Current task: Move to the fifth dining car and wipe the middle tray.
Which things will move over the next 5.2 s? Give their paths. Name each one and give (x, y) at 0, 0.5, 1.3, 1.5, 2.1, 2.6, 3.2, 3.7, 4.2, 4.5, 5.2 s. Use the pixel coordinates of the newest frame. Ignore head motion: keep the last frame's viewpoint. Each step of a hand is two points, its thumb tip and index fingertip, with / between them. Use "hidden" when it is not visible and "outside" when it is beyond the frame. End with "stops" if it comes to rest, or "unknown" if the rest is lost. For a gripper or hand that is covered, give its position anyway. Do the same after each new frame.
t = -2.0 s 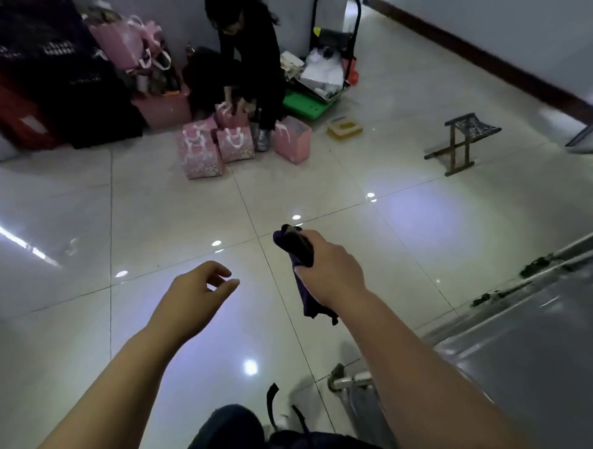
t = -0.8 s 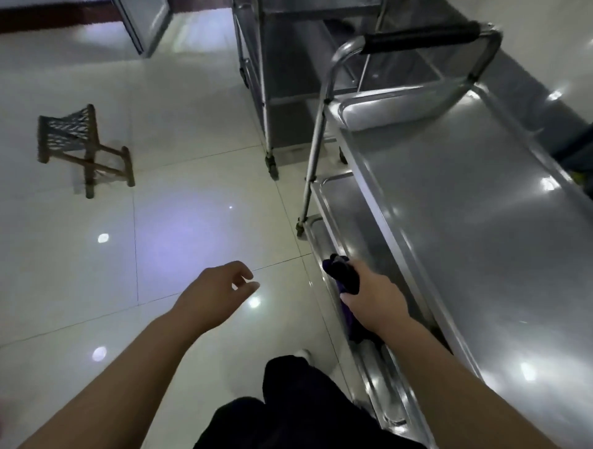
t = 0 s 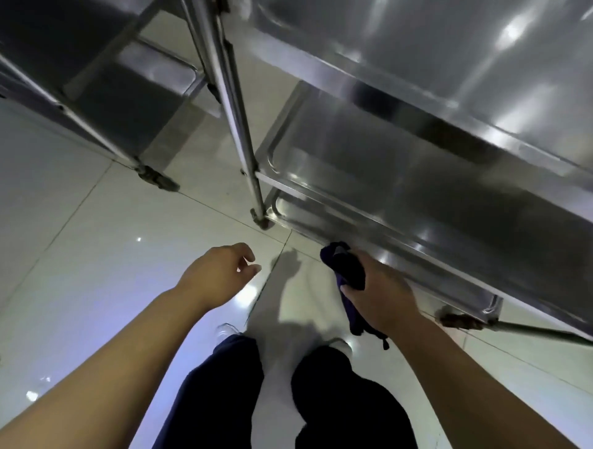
dark grey and purple towel: (350, 285) (333, 274) (307, 220) (291, 210) (293, 183) (310, 188) (342, 199) (353, 204) (371, 210) (379, 229) (386, 243)
left hand: (259, 263)/(254, 259) (278, 250)/(275, 248) (263, 207)/(252, 193) (262, 207)/(253, 193) (262, 208)/(255, 195) (260, 213)/(254, 208) (305, 234)/(297, 223) (316, 241)/(308, 234) (328, 240)/(320, 231) (327, 244)/(313, 237) (332, 242)/(325, 233)
right hand: (343, 279)/(345, 250) (328, 274)/(332, 257) (304, 226)/(306, 213) (289, 214)/(290, 200) (289, 187)/(291, 172) (308, 191)/(310, 176) (339, 201)/(344, 188) (350, 205)/(357, 193) (367, 212)/(376, 200) (380, 233)/(386, 218) (384, 247)/(392, 235)

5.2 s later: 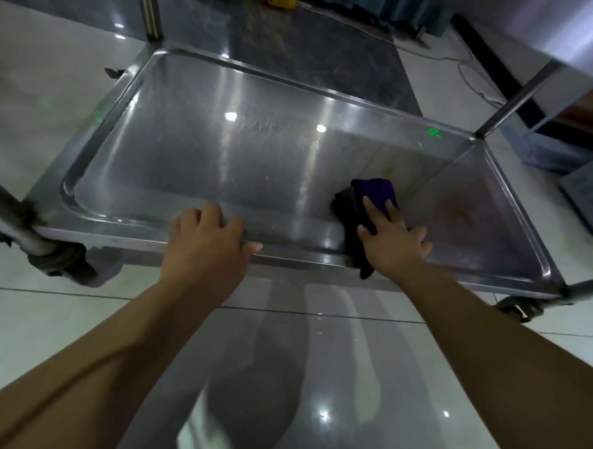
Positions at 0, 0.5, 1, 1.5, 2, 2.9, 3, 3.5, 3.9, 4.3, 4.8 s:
dark grey and purple towel: (363, 213) (405, 216) (418, 198) (397, 179) (437, 213) (437, 212) (461, 203) (464, 202) (479, 236) (490, 249) (486, 214)
left hand: (258, 239)/(236, 228) (290, 246)/(277, 243) (338, 239)/(326, 226) (340, 239)/(324, 223) (383, 253)/(373, 246) (416, 249)/(402, 239) (418, 249)/(404, 239) (422, 249)/(402, 241) (427, 258)/(425, 242) (451, 255)/(445, 242) (452, 255)/(445, 242)
right hand: (363, 222)/(368, 195) (406, 225)/(414, 198) (423, 208)/(430, 184) (404, 188)/(405, 164) (443, 221)/(447, 196) (444, 222)/(441, 197) (468, 214)/(470, 191) (472, 211)/(476, 189) (492, 251)/(490, 224) (501, 265)/(501, 236) (496, 221)/(498, 199)

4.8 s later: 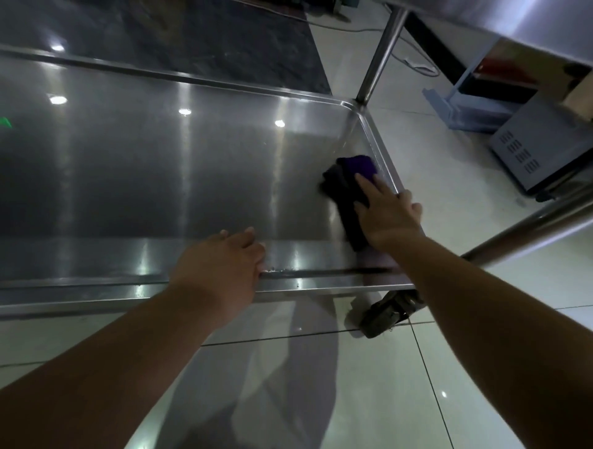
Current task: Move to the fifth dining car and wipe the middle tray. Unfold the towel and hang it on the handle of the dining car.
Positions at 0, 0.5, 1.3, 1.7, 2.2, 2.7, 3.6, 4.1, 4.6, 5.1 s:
dark grey and purple towel: (348, 193) (350, 184) (232, 262) (302, 267) (80, 278) outside hidden hidden hidden hidden
left hand: (265, 255)/(269, 237) (265, 257)/(268, 235) (143, 293)/(151, 269) (55, 299)/(62, 279) outside unknown
right hand: (358, 200)/(360, 173) (358, 192)/(362, 166) (233, 273)/(239, 235) (308, 277)/(315, 245) (81, 285)/(80, 248) outside unknown

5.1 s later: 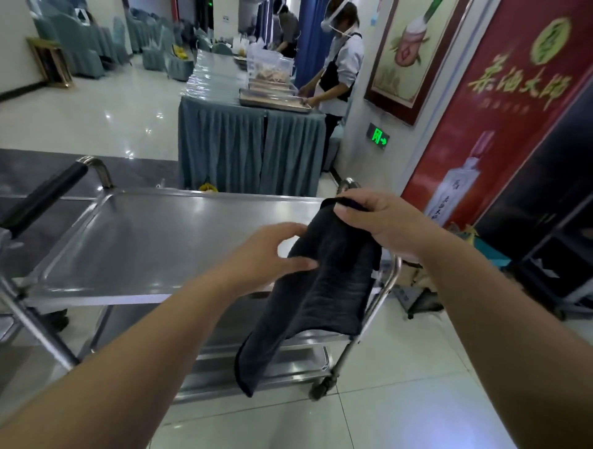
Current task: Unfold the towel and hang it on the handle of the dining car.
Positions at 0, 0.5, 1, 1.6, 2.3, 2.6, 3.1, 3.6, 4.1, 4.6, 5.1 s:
dark grey and purple towel: (315, 282) (334, 260) (374, 239) (400, 231) (393, 268) (392, 245) (364, 211) (360, 197) (370, 182) (377, 183) (382, 179)
left hand: (317, 262)/(321, 234) (334, 189)/(334, 196) (314, 214)/(306, 219) (375, 276)/(364, 280) (338, 244)/(322, 240) (346, 243)/(319, 214) (325, 187)/(315, 181) (318, 178)/(318, 169) (326, 149)/(325, 156) (366, 157)/(364, 162) (369, 153)/(379, 146)
right hand: (332, 208)/(324, 214) (364, 259)/(367, 252) (380, 169)/(389, 169) (430, 152)/(433, 155) (453, 197)/(453, 197) (440, 199)/(442, 199) (411, 200)/(412, 179) (408, 176)/(411, 167) (419, 168)/(427, 171) (382, 160)/(389, 159) (390, 158)/(385, 151)

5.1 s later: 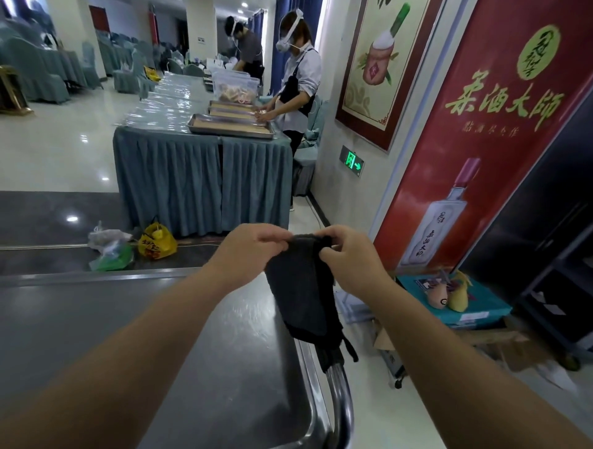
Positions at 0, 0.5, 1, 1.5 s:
dark grey and purple towel: (306, 292) (281, 299) (303, 287) (311, 282)
left hand: (282, 245)/(297, 234) (282, 259)/(273, 256) (288, 276)/(276, 249) (286, 283)/(277, 278)
right hand: (322, 249)/(311, 238) (311, 258)/(303, 239) (303, 249)/(299, 255) (347, 258)/(344, 261)

